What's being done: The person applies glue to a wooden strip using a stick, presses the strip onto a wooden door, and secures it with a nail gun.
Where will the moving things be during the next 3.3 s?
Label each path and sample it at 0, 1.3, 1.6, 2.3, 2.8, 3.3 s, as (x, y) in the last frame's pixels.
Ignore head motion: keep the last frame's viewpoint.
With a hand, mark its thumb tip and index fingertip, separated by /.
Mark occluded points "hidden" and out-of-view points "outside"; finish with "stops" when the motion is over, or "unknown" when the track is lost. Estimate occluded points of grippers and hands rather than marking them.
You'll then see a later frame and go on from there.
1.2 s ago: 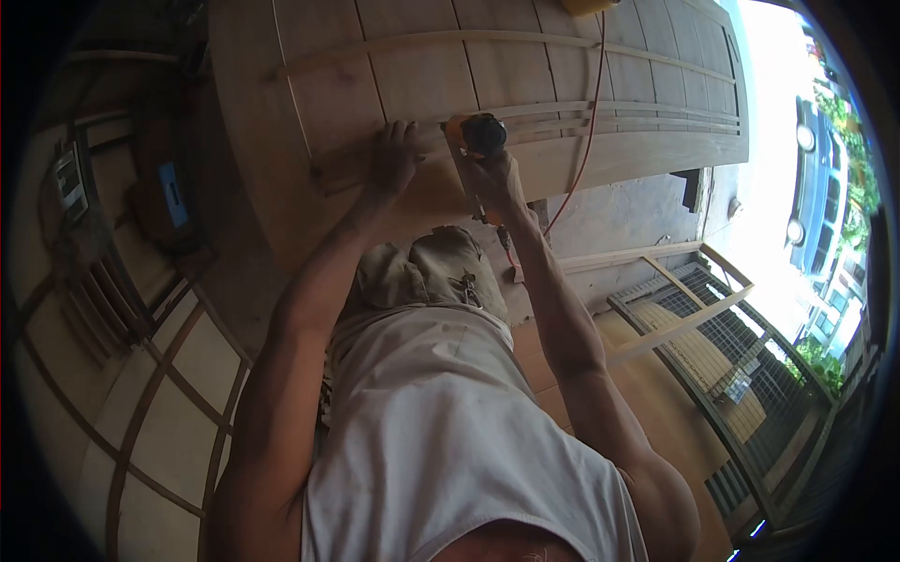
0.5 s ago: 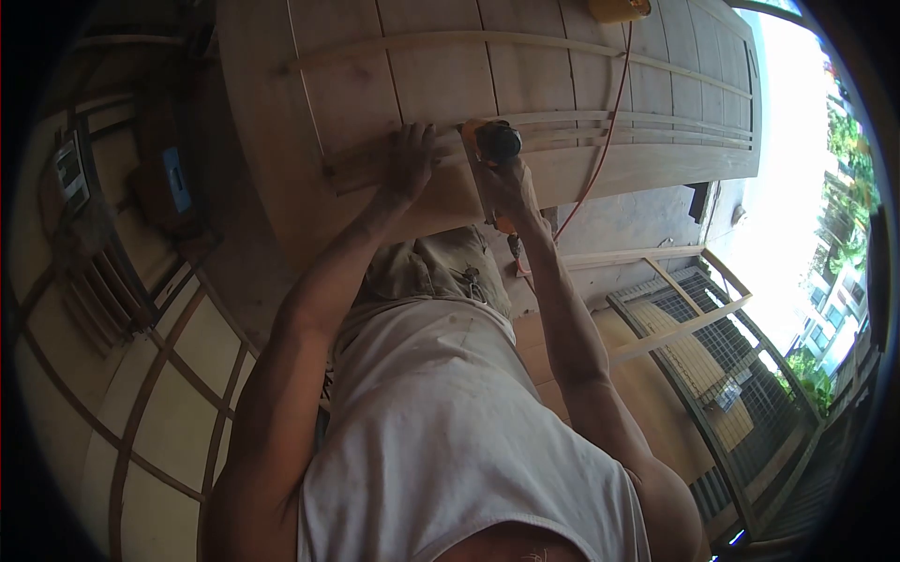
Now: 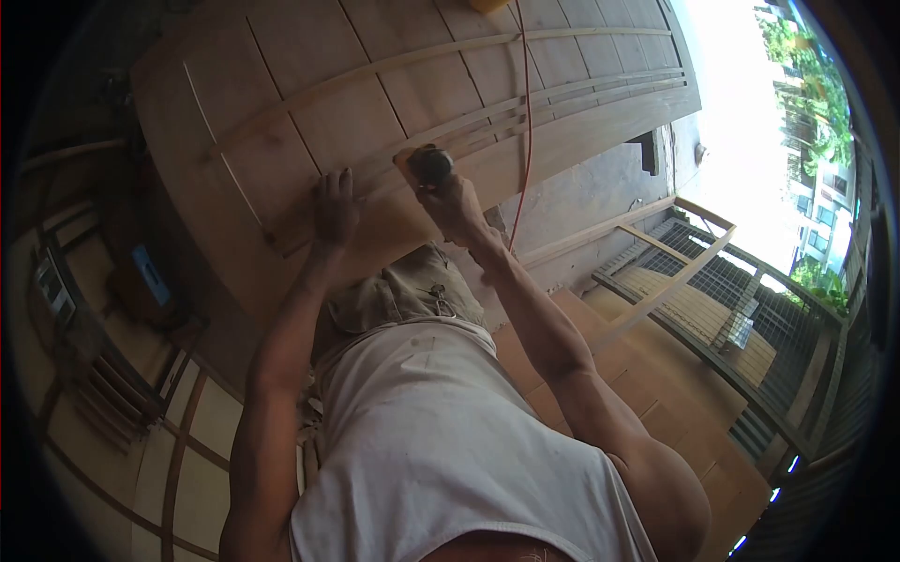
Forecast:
orange and black nail gun: (426, 174) (533, 235) (567, 228) (702, 206) (600, 144) (571, 110)
red air hose: (530, 126) (548, 136) (567, 133) (644, 179) (615, 84) (599, 55)
small wooden block: (270, 236) (266, 232) (308, 223) (418, 205) stops
left hand: (363, 200)/(348, 171) (293, 220)/(268, 234) (277, 225)/(274, 243) (439, 209)/(410, 195) (494, 136)/(468, 114) (497, 132)/(467, 112)
right hand: (424, 188)/(434, 196) (526, 250)/(523, 244) (562, 244)/(557, 236) (695, 211)/(688, 205) (597, 151)/(594, 153) (567, 120)/(566, 125)

